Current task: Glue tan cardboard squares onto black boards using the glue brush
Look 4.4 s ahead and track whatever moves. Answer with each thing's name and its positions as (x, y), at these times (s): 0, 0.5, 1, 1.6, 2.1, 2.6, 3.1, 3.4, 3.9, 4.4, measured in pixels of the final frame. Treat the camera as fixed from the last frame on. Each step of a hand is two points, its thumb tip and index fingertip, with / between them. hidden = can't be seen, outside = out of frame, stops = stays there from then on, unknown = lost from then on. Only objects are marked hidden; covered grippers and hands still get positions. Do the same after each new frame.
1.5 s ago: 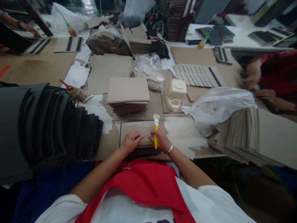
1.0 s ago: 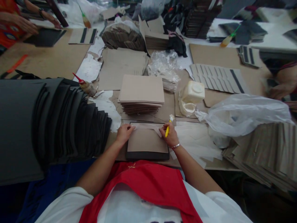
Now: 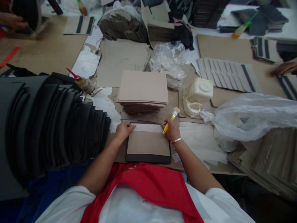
yellow-handled glue brush: (170, 121) (171, 120) (172, 137) (165, 147) (160, 162) (147, 170) (175, 141) (172, 139) (152, 140) (156, 127)
white fabric strip: (148, 128) (148, 128) (143, 136) (143, 136) (143, 136) (143, 136) hidden hidden hidden hidden
black board: (7, 138) (7, 138) (7, 138) (7, 138) outside outside (148, 147) stops
left hand: (135, 125)/(132, 129) (134, 125)/(130, 126) (140, 149)/(138, 136) outside outside outside (150, 179)/(154, 169) (132, 155)/(128, 145) (150, 169)/(154, 157) (151, 167)/(153, 157)
right hand: (162, 125)/(164, 122) (164, 124)/(166, 122) (165, 137)/(165, 132) (151, 151)/(154, 146) (143, 166)/(145, 159) (130, 178)/(135, 166) (166, 143)/(169, 140) (164, 142)/(166, 139) (151, 140)/(149, 138) (155, 124)/(155, 127)

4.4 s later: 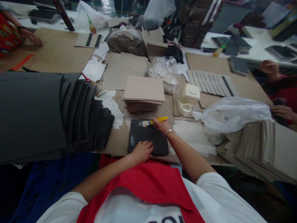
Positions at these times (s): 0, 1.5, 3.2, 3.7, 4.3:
yellow-handled glue brush: (155, 121) (142, 81) hidden (178, 129) (169, 128)
tan cardboard square: (144, 89) (144, 89) (164, 81) (151, 132) (147, 133)
left hand: (151, 156)/(153, 148) (157, 108)/(153, 95) (150, 100)/(147, 100) (135, 129)/(133, 134) (132, 129)/(130, 134)
right hand: (154, 118)/(154, 121) (141, 77)/(141, 80) unknown

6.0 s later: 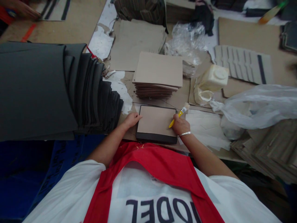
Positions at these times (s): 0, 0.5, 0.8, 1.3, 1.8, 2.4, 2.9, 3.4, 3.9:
yellow-handled glue brush: (179, 116) (181, 116) (196, 110) (177, 110) (218, 130) (203, 134) (186, 121) (172, 118) (183, 107)
white fabric strip: hidden hidden hidden hidden hidden (200, 139) (174, 118) (164, 111) (161, 106)
left hand: (142, 116)/(137, 120) (144, 117)/(145, 114) (156, 125)/(156, 118) (158, 128)/(158, 121) (167, 134)/(173, 131) (173, 134)/(178, 126) (159, 115)/(156, 119) (152, 111)/(150, 111) (146, 110)/(144, 114)
right hand: (174, 120)/(174, 118) (175, 119)/(177, 117) (191, 106)/(189, 106) (175, 106)/(175, 110) (209, 126)/(206, 122) (194, 132)/(193, 131) (177, 124)/(179, 121) (163, 123)/(166, 119) (173, 110)/(175, 108)

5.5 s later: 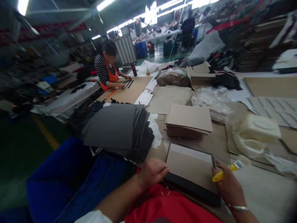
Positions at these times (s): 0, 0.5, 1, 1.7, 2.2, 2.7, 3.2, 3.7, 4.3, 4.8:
yellow-handled glue brush: (230, 169) (212, 164) (218, 172) (219, 170) (185, 159) (197, 151) (233, 179) (194, 108) (199, 104) (228, 125)
black board: (109, 126) (108, 123) (183, 165) (187, 167) (188, 170) stops
left hand: (164, 169)/(163, 164) (116, 146)/(119, 136) (191, 197)/(197, 189) (175, 184)/(177, 171) (190, 192)/(194, 184) (189, 187)/(194, 185) (192, 188)/(196, 181) (200, 138)/(198, 124) (200, 138)/(199, 125) (197, 132)/(196, 127)
right hand: (210, 168)/(211, 162) (195, 165)/(196, 157) (206, 170)/(209, 169) (208, 172)/(209, 170) (183, 157)/(183, 158) (196, 147)/(195, 150) (231, 172)/(230, 178) (194, 105)/(191, 108) (198, 103)/(197, 104) (227, 122)/(224, 125)

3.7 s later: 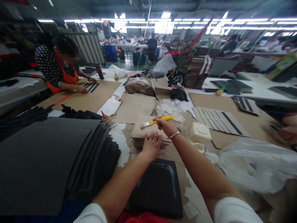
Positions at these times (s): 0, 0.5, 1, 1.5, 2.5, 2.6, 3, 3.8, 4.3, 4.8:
yellow-handled glue brush: (156, 121) (161, 115) (183, 136) (142, 120) (202, 160) (198, 169) (181, 177) (181, 178) (177, 177) (177, 174)
tan cardboard square: (150, 126) (150, 126) (150, 126) (150, 126) (165, 150) (163, 161) (156, 176) (155, 177) stops
left hand: (164, 150)/(161, 135) (164, 149)/(162, 136) (161, 144)/(160, 138) (159, 140)/(160, 137) (153, 167)/(150, 157) (141, 166)/(143, 165) (138, 174)/(134, 183) (138, 175)/(132, 182) (139, 175)/(133, 182) (137, 176)/(130, 181)
right hand: (156, 119)/(154, 121) (160, 114)/(160, 115) (182, 134)/(180, 136) (139, 122)/(139, 121) (192, 158)/(195, 158) (189, 167)/(192, 166) (175, 177)/(176, 176) (174, 179)/(175, 180) stops

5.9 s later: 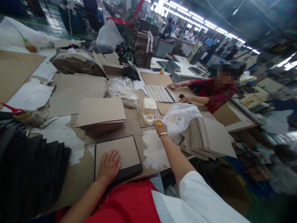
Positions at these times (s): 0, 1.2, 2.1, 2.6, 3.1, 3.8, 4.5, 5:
yellow-handled glue brush: (157, 122) (136, 137) (123, 152) (157, 153) (153, 149) (135, 147) (133, 134) (136, 135)
white fabric strip: hidden hidden hidden hidden (147, 155) (118, 156) (114, 143) (115, 143)
left hand: (119, 161)/(121, 154) (121, 164)/(121, 156) (122, 164)/(121, 156) (122, 165)/(122, 157) (128, 161)/(126, 155) (109, 157)/(108, 164) (100, 147)/(98, 151) (100, 147)/(98, 152)
right hand: (156, 121)/(155, 122) (133, 136)/(134, 138) (121, 154)/(119, 152) (153, 157)/(151, 154) (149, 152)/(147, 151) (128, 154)/(130, 151) (128, 140)/(129, 137) (130, 139)/(131, 136)

